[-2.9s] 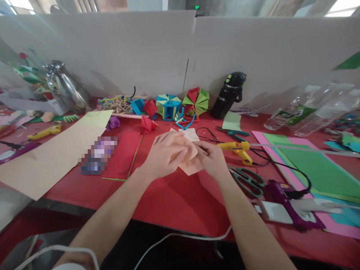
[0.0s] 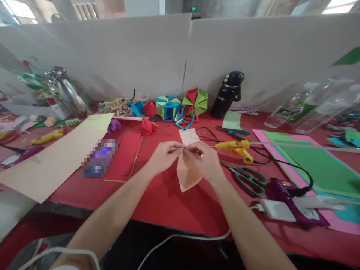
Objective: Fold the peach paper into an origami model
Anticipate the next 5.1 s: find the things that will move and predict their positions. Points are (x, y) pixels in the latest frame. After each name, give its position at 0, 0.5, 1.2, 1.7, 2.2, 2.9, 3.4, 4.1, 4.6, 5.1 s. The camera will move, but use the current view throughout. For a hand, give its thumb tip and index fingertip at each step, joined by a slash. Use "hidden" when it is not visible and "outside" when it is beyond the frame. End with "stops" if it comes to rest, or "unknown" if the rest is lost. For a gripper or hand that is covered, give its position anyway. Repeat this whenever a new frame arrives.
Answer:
creased peach origami paper: (188, 170) (185, 166) (185, 169) (186, 170) (185, 156) (185, 157) (186, 160) (186, 161) stops
left hand: (184, 150)/(187, 149) (184, 152)/(183, 141) (188, 169)/(187, 166) (189, 162)/(183, 167) (179, 147)/(171, 153) (184, 146)/(177, 154) (183, 145)/(182, 153) (181, 144)/(181, 149) stops
right hand: (186, 150)/(186, 152) (187, 150)/(187, 152) (186, 152)/(186, 156) (188, 151)/(187, 154) (186, 150)/(188, 137) (188, 147)/(187, 149) (188, 147)/(187, 149) (186, 148)/(181, 147) stops

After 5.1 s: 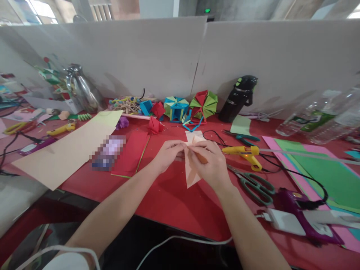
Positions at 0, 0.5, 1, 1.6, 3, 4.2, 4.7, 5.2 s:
creased peach origami paper: (192, 165) (191, 166) (190, 165) (194, 158) (190, 149) (189, 150) (187, 146) (192, 156)
left hand: (188, 145)/(186, 149) (190, 142)/(187, 151) (187, 143)/(184, 152) (187, 142)/(185, 151) (178, 133)/(180, 138) (177, 134)/(177, 144) (175, 130)/(178, 136) (187, 144)/(190, 146)
right hand: (193, 151)/(187, 150) (191, 153)/(186, 153) (191, 152)/(186, 150) (191, 150)/(210, 134) (197, 147)/(198, 139) (196, 149)/(194, 143) (198, 149)/(192, 147) (196, 147)/(194, 143)

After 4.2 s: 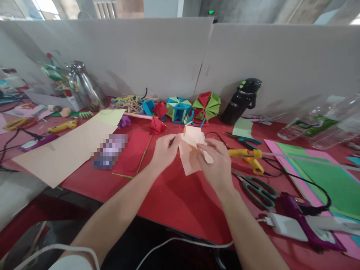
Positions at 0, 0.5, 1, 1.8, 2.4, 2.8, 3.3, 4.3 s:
creased peach origami paper: (192, 151) (190, 147) (194, 158) (194, 160) (190, 156) (189, 153) (191, 153) (201, 153)
left hand: (180, 135)/(180, 145) (178, 131)/(181, 137) (190, 146)/(193, 148) (187, 143)/(188, 150) (182, 138)/(183, 145) (181, 137)/(183, 143) (181, 136)/(181, 142) (196, 152)/(195, 158)
right hand: (199, 151)/(196, 145) (200, 151)/(194, 149) (200, 149)/(198, 145) (197, 151)/(201, 159) (198, 154)/(198, 156) (196, 156)/(196, 159) (198, 153)/(200, 158) (213, 153)/(207, 144)

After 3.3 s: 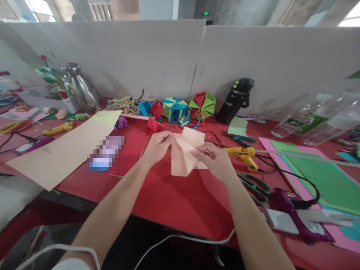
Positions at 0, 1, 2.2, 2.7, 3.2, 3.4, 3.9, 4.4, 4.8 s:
creased peach origami paper: (186, 151) (197, 152) (192, 150) (193, 159) (192, 161) (192, 162) (189, 147) (183, 139) (181, 140)
left hand: (177, 135)/(177, 141) (191, 151)/(191, 157) (182, 141)/(184, 141) (193, 147)/(195, 149) (192, 149)/(196, 149) (193, 148)/(194, 149) (179, 136)/(179, 136) (168, 130)/(169, 129) (166, 130)/(167, 129)
right hand: (194, 152)/(195, 156) (209, 152)/(203, 143) (210, 145)/(214, 139) (196, 147)/(195, 152) (194, 150)/(201, 161) (192, 150)/(206, 161) (191, 149)/(202, 142) (198, 146)/(200, 140) (191, 149)/(191, 149)

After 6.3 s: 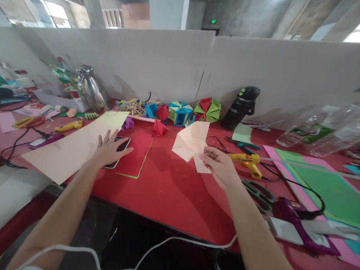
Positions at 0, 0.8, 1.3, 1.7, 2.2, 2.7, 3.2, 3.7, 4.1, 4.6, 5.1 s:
left hand: (131, 149)/(128, 138) (153, 141)/(152, 132) (158, 145)/(160, 141) (112, 162)/(108, 150) (119, 165)/(111, 150) (119, 165)/(111, 151) (119, 165)/(111, 151) (119, 165)/(111, 151) (117, 163)/(110, 151) (114, 162)/(109, 148) (184, 139)/(181, 134)

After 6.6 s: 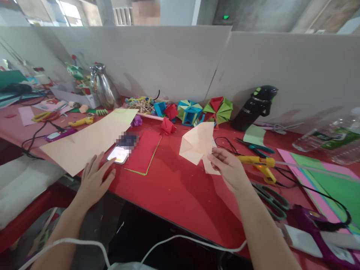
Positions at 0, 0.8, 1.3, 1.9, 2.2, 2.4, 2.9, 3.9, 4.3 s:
left hand: (112, 171)/(114, 158) (197, 138)/(195, 139) (191, 137)/(188, 136) (193, 138)/(190, 139) (194, 138)/(192, 138) (195, 138)/(192, 138) (195, 139)/(193, 138) (116, 173)/(115, 157) (142, 162)/(140, 145)
right hand: (208, 155)/(210, 151) (210, 156)/(211, 152) (213, 153)/(209, 155) (209, 157)/(209, 157) (208, 156)/(209, 163) stops

